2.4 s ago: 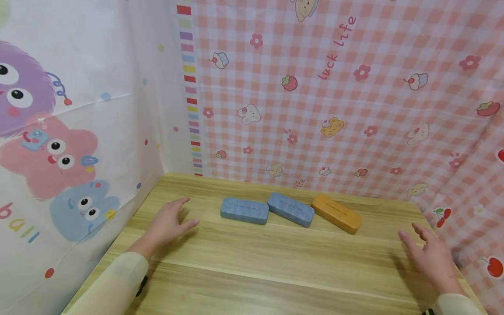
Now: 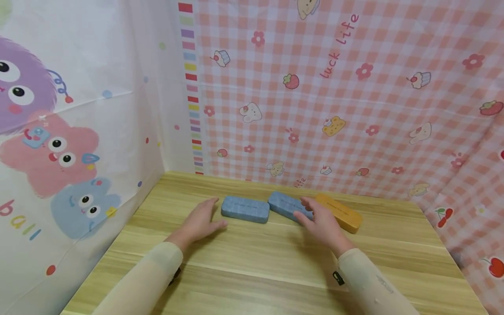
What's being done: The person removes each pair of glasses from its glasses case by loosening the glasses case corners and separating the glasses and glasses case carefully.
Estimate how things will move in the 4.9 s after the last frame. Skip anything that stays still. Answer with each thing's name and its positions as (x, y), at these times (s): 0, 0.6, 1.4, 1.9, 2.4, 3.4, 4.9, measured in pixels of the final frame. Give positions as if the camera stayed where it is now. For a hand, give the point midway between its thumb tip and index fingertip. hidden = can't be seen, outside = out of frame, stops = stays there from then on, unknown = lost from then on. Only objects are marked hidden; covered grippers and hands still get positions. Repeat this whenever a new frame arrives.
blue glasses case: (245, 209) (245, 209) (246, 210) (245, 211) (245, 219) (243, 227) (240, 227)
left hand: (223, 207) (231, 206) (231, 205) (231, 206) (228, 212) (226, 219) (229, 220)
right hand: (293, 203) (274, 203) (264, 208) (261, 213) (261, 222) (260, 231) (250, 229)

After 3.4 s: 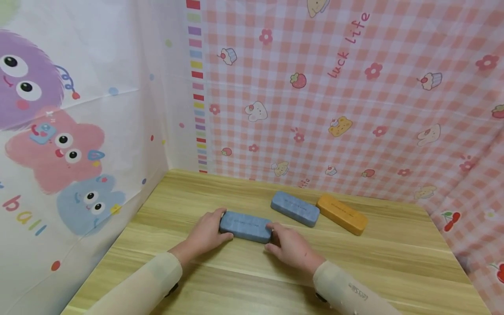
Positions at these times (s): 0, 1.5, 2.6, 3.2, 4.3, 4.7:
right hand: (264, 231) (254, 228) (254, 227) (254, 224) stops

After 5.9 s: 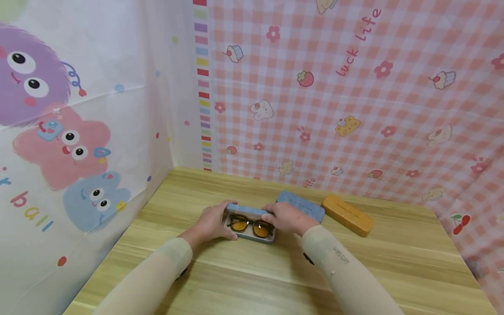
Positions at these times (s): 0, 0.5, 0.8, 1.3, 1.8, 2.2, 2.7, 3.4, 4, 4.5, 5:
left hand: (237, 216) (236, 215) (236, 215) (235, 215) (235, 215) (236, 215) (234, 215) (232, 222) (248, 221) stops

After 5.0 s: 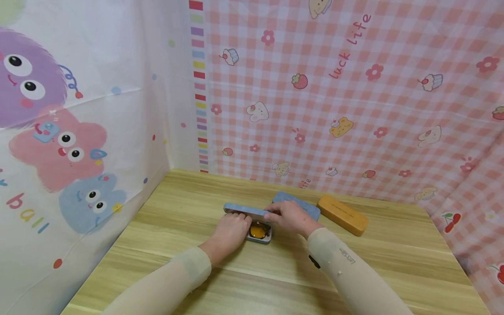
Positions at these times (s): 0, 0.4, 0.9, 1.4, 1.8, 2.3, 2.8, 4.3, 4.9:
black-framed glasses with amber lenses: (249, 228) (249, 227) (247, 228) (242, 238) (242, 249) (241, 253) stops
left hand: (245, 221) (246, 222) (243, 222) (237, 231) (238, 238) (238, 244) (241, 245) (226, 215) (229, 216)

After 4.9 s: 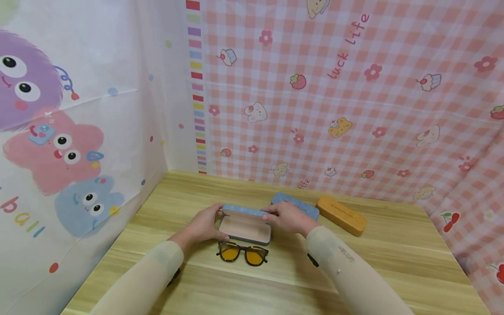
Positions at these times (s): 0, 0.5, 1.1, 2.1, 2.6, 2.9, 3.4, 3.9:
right hand: (260, 212) (256, 212) (256, 214) (255, 219) (254, 220) (254, 222) stops

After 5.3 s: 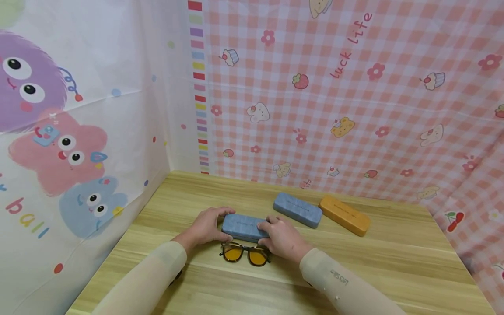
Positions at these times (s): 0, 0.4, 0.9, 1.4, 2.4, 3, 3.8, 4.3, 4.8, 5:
right hand: (256, 230) (255, 230) (255, 230) (255, 230) (256, 231) (256, 231) (263, 230) (268, 234) (270, 235) (273, 235)

